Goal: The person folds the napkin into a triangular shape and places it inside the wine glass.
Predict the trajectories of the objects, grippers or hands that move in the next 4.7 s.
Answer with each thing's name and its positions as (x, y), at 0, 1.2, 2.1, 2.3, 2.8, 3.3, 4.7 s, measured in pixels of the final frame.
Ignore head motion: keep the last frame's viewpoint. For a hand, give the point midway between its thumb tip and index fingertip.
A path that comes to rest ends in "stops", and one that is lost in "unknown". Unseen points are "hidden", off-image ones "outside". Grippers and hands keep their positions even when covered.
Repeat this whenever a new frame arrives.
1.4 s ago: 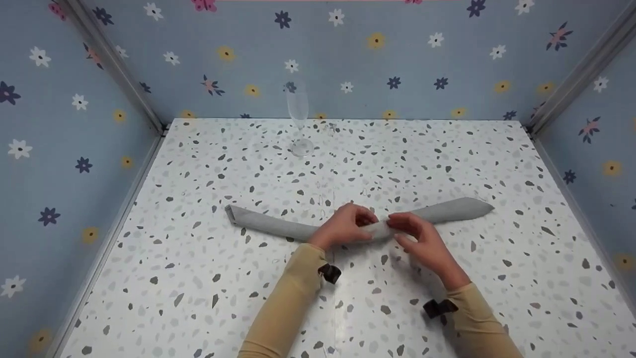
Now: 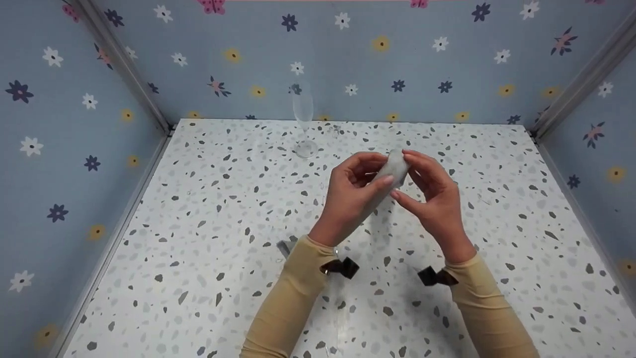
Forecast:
gray rolled cloth napkin: (390, 176) (380, 199) (379, 199) (379, 200) (376, 203) stops
left hand: (382, 165) (374, 155) (374, 152) (376, 161) stops
right hand: (392, 172) (390, 158) (386, 149) (386, 151) (386, 151) (390, 147) (383, 164)

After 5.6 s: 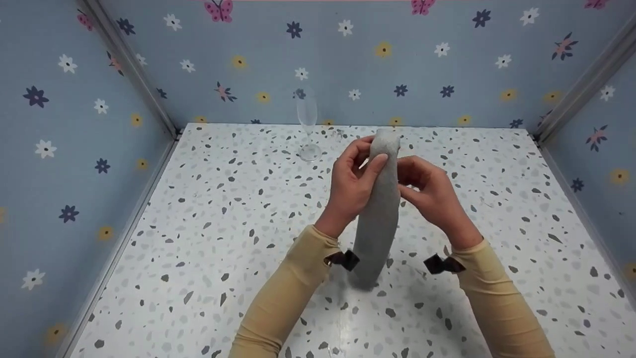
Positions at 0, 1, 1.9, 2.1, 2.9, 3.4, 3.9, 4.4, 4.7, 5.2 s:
left hand: (376, 150) (376, 157) (379, 163) (378, 163) (373, 154) (378, 157) (376, 155) (374, 151) stops
right hand: (381, 171) (372, 179) (379, 173) (380, 172) (385, 166) (383, 145) (393, 152) (385, 179) stops

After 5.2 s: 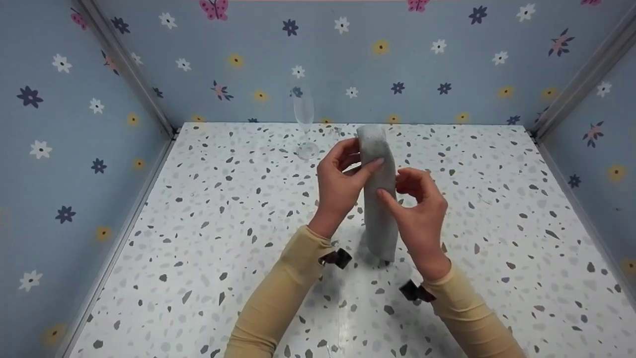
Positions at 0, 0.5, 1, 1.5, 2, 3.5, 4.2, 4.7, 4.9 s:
left hand: (367, 147) (368, 148) (370, 151) (371, 150) (375, 152) (384, 150) (378, 164) stops
right hand: (381, 177) (372, 178) (369, 183) (370, 184) (377, 188) (390, 160) stops

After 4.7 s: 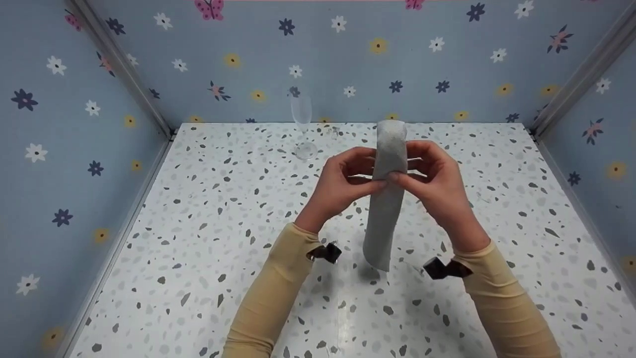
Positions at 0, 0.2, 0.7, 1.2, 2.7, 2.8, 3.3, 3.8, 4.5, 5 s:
gray rolled cloth napkin: (386, 196) (386, 194) (374, 180) (383, 180) (393, 184) (392, 182) (390, 176) (382, 174) (373, 167) (373, 168)
left hand: (377, 165) (376, 165) (363, 156) (372, 160) (369, 183) (364, 182) (366, 189) (363, 196) (358, 192) (359, 192)
right hand: (388, 158) (389, 158) (407, 168) (387, 192) (388, 178) (388, 178) (382, 183) (372, 188) stops

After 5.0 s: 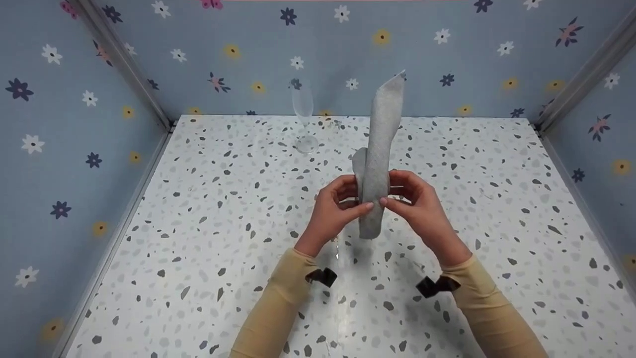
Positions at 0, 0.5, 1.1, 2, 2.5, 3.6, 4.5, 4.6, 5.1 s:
gray rolled cloth napkin: (376, 163) (378, 160) (380, 154) (392, 144) (390, 144) (392, 144) (386, 146) stops
clear wine glass: (303, 114) (303, 114) (303, 114) (303, 114) (303, 114) (303, 114) (310, 119) (311, 122) (315, 130)
left hand: (361, 187) (363, 186) (364, 179) (329, 155) (313, 144) (307, 133) (310, 133) (310, 135) (315, 138)
right hand: (375, 183) (377, 182) (374, 174) (382, 167) (381, 169) (382, 169) (378, 171) stops

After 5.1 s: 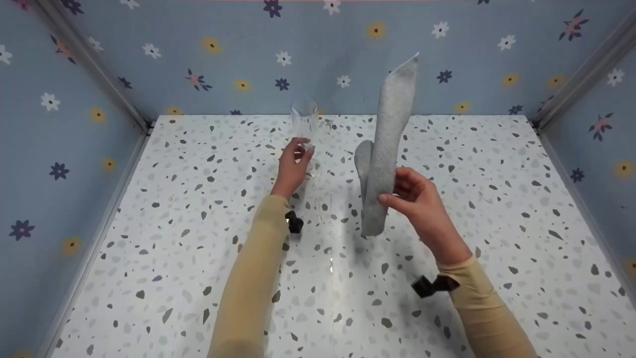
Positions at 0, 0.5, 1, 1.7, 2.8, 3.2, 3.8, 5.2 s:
gray rolled cloth napkin: (384, 155) (389, 158) (397, 166) (405, 162) (401, 154) (390, 151) (379, 149) (389, 144)
clear wine glass: (305, 134) (310, 153) (333, 190) (368, 222) (377, 233) stops
left hand: (305, 142) (310, 161) (328, 195) (360, 233) (367, 239) (357, 233) (361, 171) (370, 143)
right hand: (374, 182) (379, 185) (385, 192) (394, 187) (389, 178) (381, 174) (372, 159) (385, 147)

